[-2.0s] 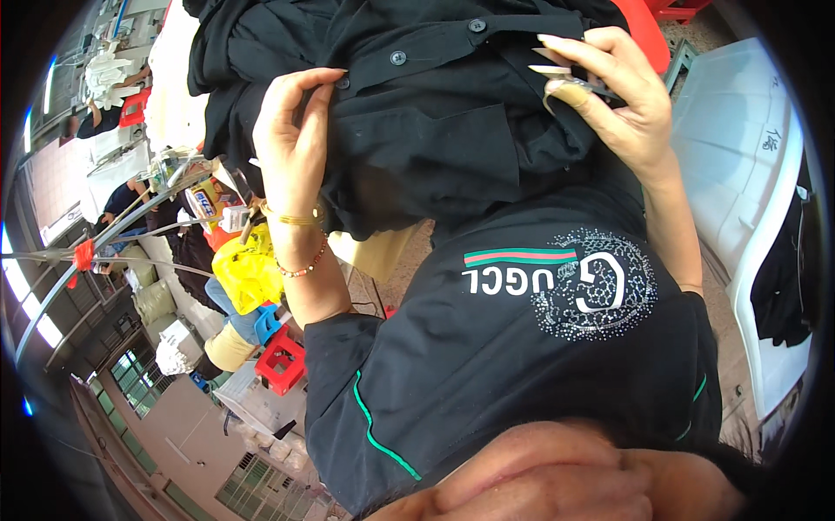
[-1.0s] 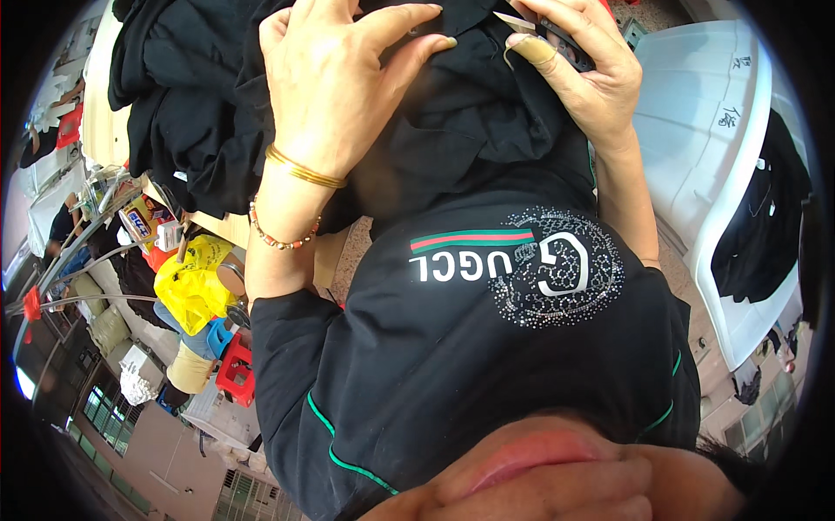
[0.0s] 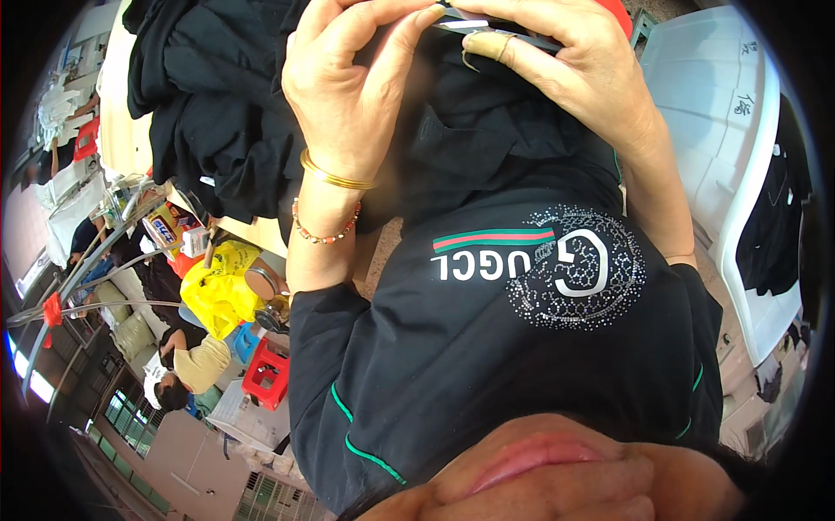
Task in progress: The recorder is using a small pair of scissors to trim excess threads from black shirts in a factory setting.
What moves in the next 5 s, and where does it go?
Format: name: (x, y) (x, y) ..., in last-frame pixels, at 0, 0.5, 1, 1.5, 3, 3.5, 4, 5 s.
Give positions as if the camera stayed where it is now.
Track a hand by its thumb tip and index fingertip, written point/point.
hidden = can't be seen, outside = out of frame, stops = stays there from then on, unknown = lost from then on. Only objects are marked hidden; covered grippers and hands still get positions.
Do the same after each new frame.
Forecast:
small thread scissors: (493, 26) (561, 9) (589, 18) (595, 13) (493, 25) (481, 16) (392, 36) (711, 40)
black buttoned shirt: (463, 104) (488, 84) (520, 83) (511, 74) (433, 110) (407, 115) (371, 134) hidden
left hand: (419, 17)/outside (423, 9)/outside (496, 47)/(502, 26) outside (372, 36)/(388, 10) (327, 58)/(332, 23) (300, 62)/(318, 40) unknown
right hand: (477, 42)/outside (546, 22)/outside (572, 26)/outside (572, 23)/outside (478, 46)/outside (466, 37)/outside (392, 59)/(348, 8) (704, 47)/(706, 24)

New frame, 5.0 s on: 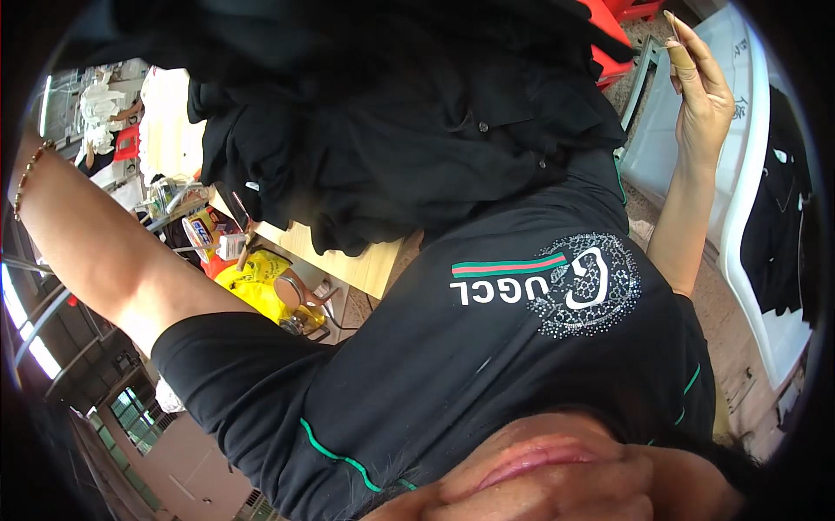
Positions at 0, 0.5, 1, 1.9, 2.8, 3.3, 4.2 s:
small thread scissors: (677, 39) (591, 62) hidden hidden (561, 17) (590, 44) (560, 71)
black buttoned shirt: (417, 137) (432, 131) (484, 115) (448, 106) (459, 142) (475, 143) (500, 147)
right hand: (672, 48)/(671, 23) (584, 71)/(582, 53) (602, 71)/(592, 71) unknown

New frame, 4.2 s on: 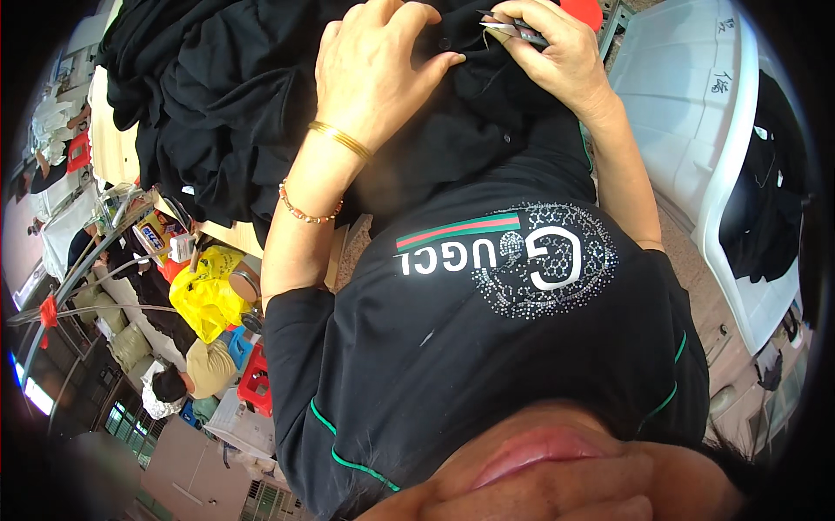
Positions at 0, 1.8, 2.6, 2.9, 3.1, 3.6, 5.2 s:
small thread scissors: (518, 29) (507, 15) (486, 10) (463, 13) (495, 16) (444, 18) (364, 9)
black buttoned shirt: (450, 111) (436, 105) (448, 66) (436, 84) (418, 76) (388, 104) (318, 103)
left hand: (451, 54)/(435, 17) (420, 9)/outside (364, 60)/(350, 56) (345, 37)/(348, 40) (374, 12)/(388, 14) (371, 7)/(393, 9) (302, 32)/(324, 19)
right hand: (496, 39)/(494, 16) (485, 23)/outside (460, 24)/outside (453, 27)/outside (467, 31)/outside (432, 32)/outside (367, 23)/outside

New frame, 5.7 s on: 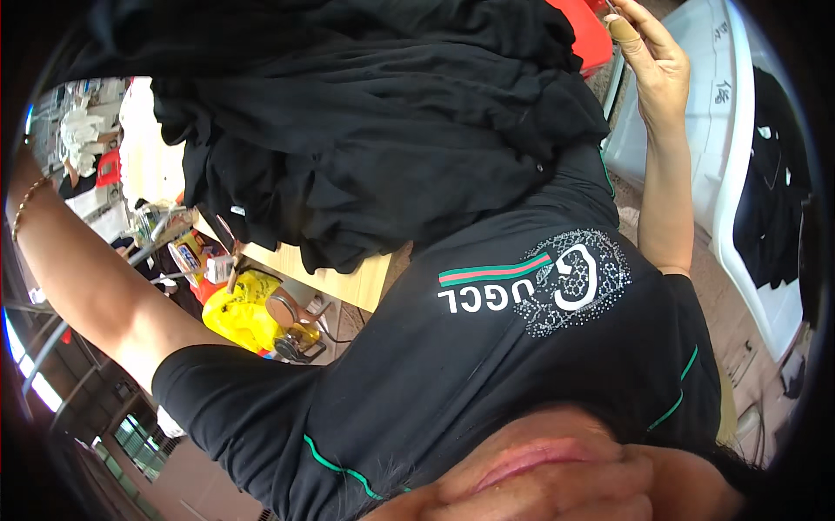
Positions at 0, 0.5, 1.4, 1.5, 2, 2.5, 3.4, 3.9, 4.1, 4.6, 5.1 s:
small thread scissors: (616, 13) (617, 85) (597, 98) (591, 96) (621, 83) (568, 52) (564, 62) (569, 67) (560, 56) (573, 49) (569, 45)
black buttoned shirt: (398, 143) (398, 143) (468, 101) (466, 101) (479, 87) (485, 126) (483, 132) (490, 134) (479, 124) (417, 32) (413, 45)
right hand: (608, 18)/outside (614, 87)/(613, 75) (576, 98)/(584, 82) (567, 94)/(578, 76) (582, 77)/(598, 36) (550, 69)/(543, 19) (556, 78)/(537, 36) (563, 83)/(543, 43) (551, 79)/(532, 34) (552, 71)/(542, 20) (544, 64)/(537, 22)

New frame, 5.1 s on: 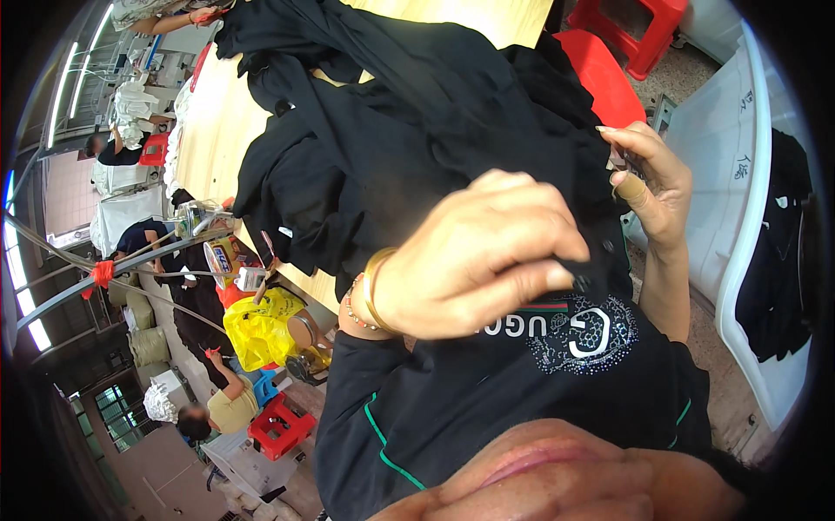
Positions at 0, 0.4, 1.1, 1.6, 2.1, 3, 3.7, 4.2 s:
small thread scissors: (625, 162) (625, 166) (620, 180) (612, 188) (606, 193) (606, 174) (624, 182) (666, 208)
black buttoned shirt: (476, 137) (486, 175) (542, 232) (541, 239) (537, 242) (553, 212) (547, 231) (573, 213)
left hand: (555, 285)/(566, 262) (614, 355)/(624, 341) (557, 188)/(567, 185) (540, 186)/(552, 185) (548, 190)/(559, 191) (523, 186)/(546, 180) (520, 213)/(547, 202) (556, 215)/(572, 172)
right hand: (603, 179)/(599, 134) (610, 181)/(604, 140) (598, 194)/(595, 146) (594, 203)/(588, 162) (590, 205)/(584, 166) (581, 191)/(585, 132) (591, 188)/(585, 138) (627, 181)/(634, 168)

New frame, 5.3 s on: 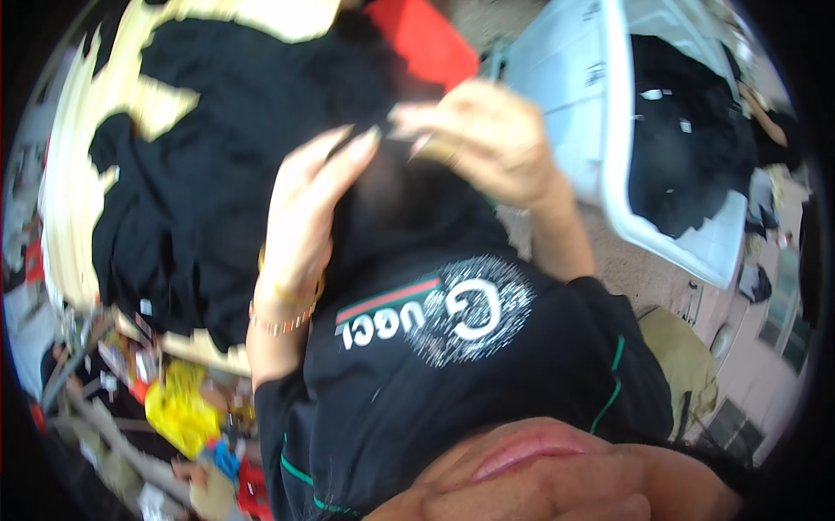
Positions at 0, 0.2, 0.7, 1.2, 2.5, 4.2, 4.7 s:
small thread scissors: (428, 130) (466, 123) (665, 79) (475, 103) (466, 107) (525, 65) (484, 105)
black buttoned shirt: (372, 182) (389, 175) (450, 139) (375, 185) (381, 157) hidden hidden
left hand: (367, 145)/(385, 139) (377, 136)/(402, 115) (408, 122)/(441, 76) (344, 135)/(365, 122) (385, 129)/(400, 107) unknown
right hand: (415, 150)/(402, 116) (422, 154)/(420, 91) (629, 81)/(618, 56) (442, 122)/(437, 74) (428, 125)/(439, 118) (507, 76)/(509, 38) (450, 115)/(449, 90)

